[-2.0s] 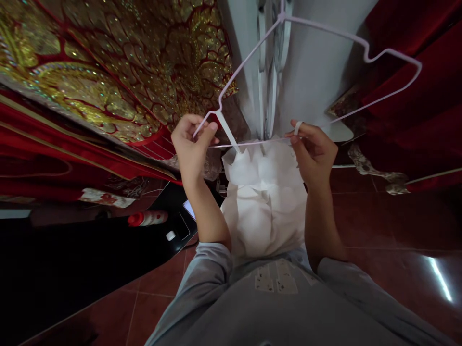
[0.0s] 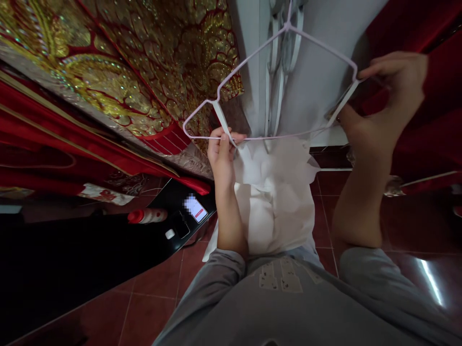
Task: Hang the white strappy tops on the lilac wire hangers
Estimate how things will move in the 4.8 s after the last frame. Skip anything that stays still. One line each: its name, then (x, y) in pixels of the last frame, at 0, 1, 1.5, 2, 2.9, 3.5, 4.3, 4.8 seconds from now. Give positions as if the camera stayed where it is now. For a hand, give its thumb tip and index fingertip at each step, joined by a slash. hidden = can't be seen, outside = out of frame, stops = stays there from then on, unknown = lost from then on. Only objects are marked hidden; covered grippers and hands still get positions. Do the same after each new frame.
lilac wire hanger: (289, 85) (297, 84) (292, 84) (288, 83) (284, 82) (286, 83) (305, 79) (303, 78)
left hand: (227, 131)/(229, 132) (248, 150)/(252, 158) (198, 141)/(193, 130) (224, 134)/(233, 142) (224, 136)/(235, 145) (223, 132)/(235, 144) (221, 145)/(222, 143) (211, 139)/(208, 134)

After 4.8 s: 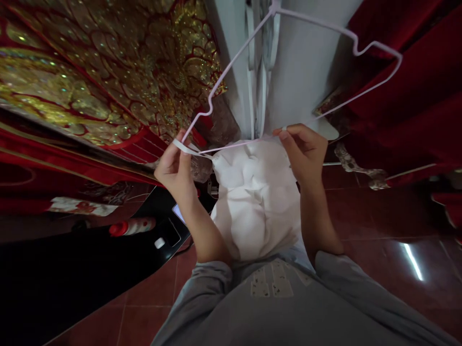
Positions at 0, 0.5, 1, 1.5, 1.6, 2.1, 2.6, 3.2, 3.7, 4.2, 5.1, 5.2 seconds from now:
lilac wire hanger: (285, 75) (283, 77) (286, 75) (287, 76) (289, 76) (278, 76) (269, 80) (276, 78) (277, 77) (275, 79) (276, 78) (279, 78)
left hand: (190, 145)/(187, 140) (216, 120)/(208, 126) (218, 126)/(211, 115) (216, 143)/(223, 146) (220, 143)/(227, 148) (206, 141)/(211, 147) (206, 133)/(200, 140) (213, 141)/(211, 144) (196, 141)/(203, 141) (181, 160)/(175, 150) (206, 145)/(216, 157) (206, 144)/(215, 157)
right hand: (281, 133)/(277, 138) (279, 134)/(275, 141) (282, 133)/(278, 141) (278, 130)/(275, 138) (282, 130)/(279, 132) (382, 95)/(400, 80) (309, 101)/(320, 84) (252, 157)/(246, 140) (256, 155)/(247, 143) (254, 156)/(244, 145) (301, 131)/(310, 132) (300, 132)/(307, 137)

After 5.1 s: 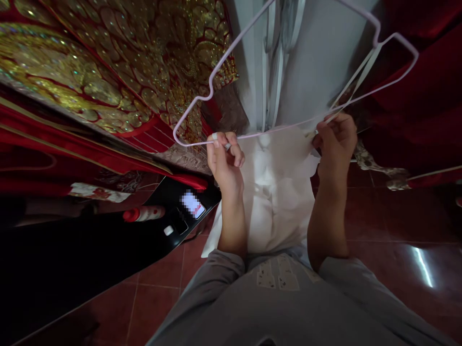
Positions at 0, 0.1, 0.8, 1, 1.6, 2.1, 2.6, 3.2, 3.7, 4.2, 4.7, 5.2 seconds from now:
lilac wire hanger: (295, 60) (298, 60) (296, 56) (296, 60) (305, 57) (311, 58) (306, 59) (310, 56) (301, 59) (290, 58) (282, 62) (287, 62)
white strappy top: (273, 190) (274, 190) (273, 187) (272, 191) (266, 193) (263, 193) (265, 192) (265, 194) (268, 194) (268, 189) stops
left hand: (215, 135)/(224, 148) (214, 134)/(224, 148) (210, 128)/(220, 146) (215, 128)/(221, 143) (208, 132)/(212, 137) (198, 144)/(180, 134) (208, 112)/(202, 102) (199, 111)/(199, 119) (215, 130)/(218, 135) (208, 125)/(209, 131) (205, 126)/(205, 130) (209, 126)/(209, 132)
right hand: (317, 123)/(326, 124) (315, 123)/(322, 129) (390, 78)/(424, 27) (401, 114)/(406, 110) (310, 115)/(304, 123) (318, 114)/(313, 124) (311, 116)/(307, 122) (313, 115)/(308, 122) (322, 127)/(337, 111) (418, 96)/outside (345, 93)/(364, 51) unknown

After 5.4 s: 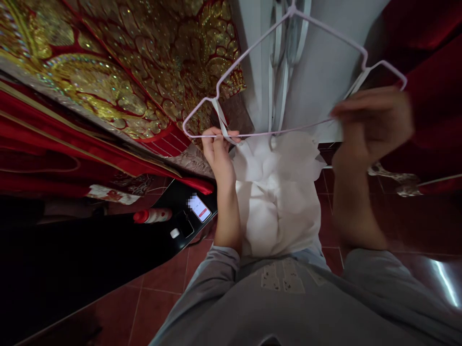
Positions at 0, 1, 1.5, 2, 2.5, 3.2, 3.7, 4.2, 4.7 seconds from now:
lilac wire hanger: (292, 73) (295, 76) (294, 76) (294, 74) (290, 74) (293, 72) (303, 70) (308, 70) (308, 73)
left hand: (218, 131)/(218, 138) (168, 126)/(176, 110) (230, 134)/(235, 140) (229, 133)/(234, 138) (226, 130)/(230, 135) (226, 130)/(232, 136) (233, 133)/(238, 137) (237, 140)/(232, 137) (194, 148)/(193, 145)
right hand: (350, 111)/(337, 106) (284, 146)/(274, 151) (282, 149)/(274, 150) (314, 145)/(317, 137) (311, 137)/(313, 138) unknown

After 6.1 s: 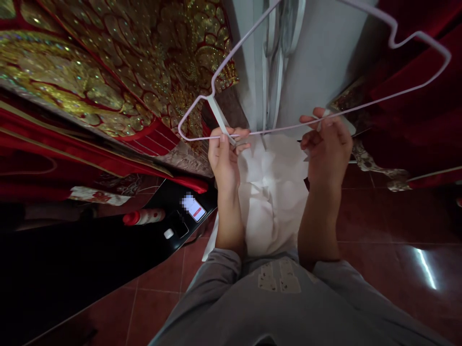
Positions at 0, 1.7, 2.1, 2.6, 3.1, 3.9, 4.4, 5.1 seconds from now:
lilac wire hanger: (307, 62) (291, 62) (302, 61) (303, 64) (307, 61) (290, 62) (292, 64) (283, 69)
left hand: (224, 129)/(231, 134) (219, 126)/(227, 135) (230, 130)/(235, 134) (197, 150)/(219, 138) (189, 141)/(189, 132) (216, 133)/(226, 142) (219, 137)/(225, 143) (214, 134)/(219, 142)
right hand: (325, 118)/(315, 118) (375, 103)/(335, 139) (301, 126)/(290, 127) (298, 136)/(292, 137) (298, 134)/(290, 135) (320, 125)/(323, 127) (322, 123)/(325, 121) (332, 122)/(335, 135)

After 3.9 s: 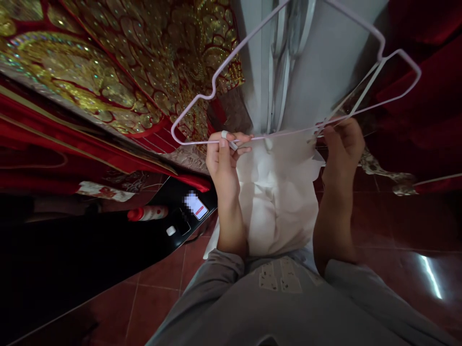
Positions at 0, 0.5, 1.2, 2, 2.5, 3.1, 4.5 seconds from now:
lilac wire hanger: (297, 63) (300, 66) (291, 70) (287, 72) (294, 77) (308, 76) (311, 67)
white strappy top: (274, 192) (277, 193) (275, 198) (281, 182) (282, 202) (281, 204) (271, 207)
left hand: (223, 132)/(231, 141) (225, 136)/(231, 142) (221, 133)/(225, 140) (219, 127)/(222, 139) (229, 134)/(232, 143) (184, 149)/(175, 143) (206, 137)/(179, 93)
right hand: (325, 126)/(329, 128) (327, 124)/(330, 122) (338, 123)/(340, 136) outside (309, 141)/(314, 127) (330, 127)/(342, 118) (313, 126)/(336, 107)

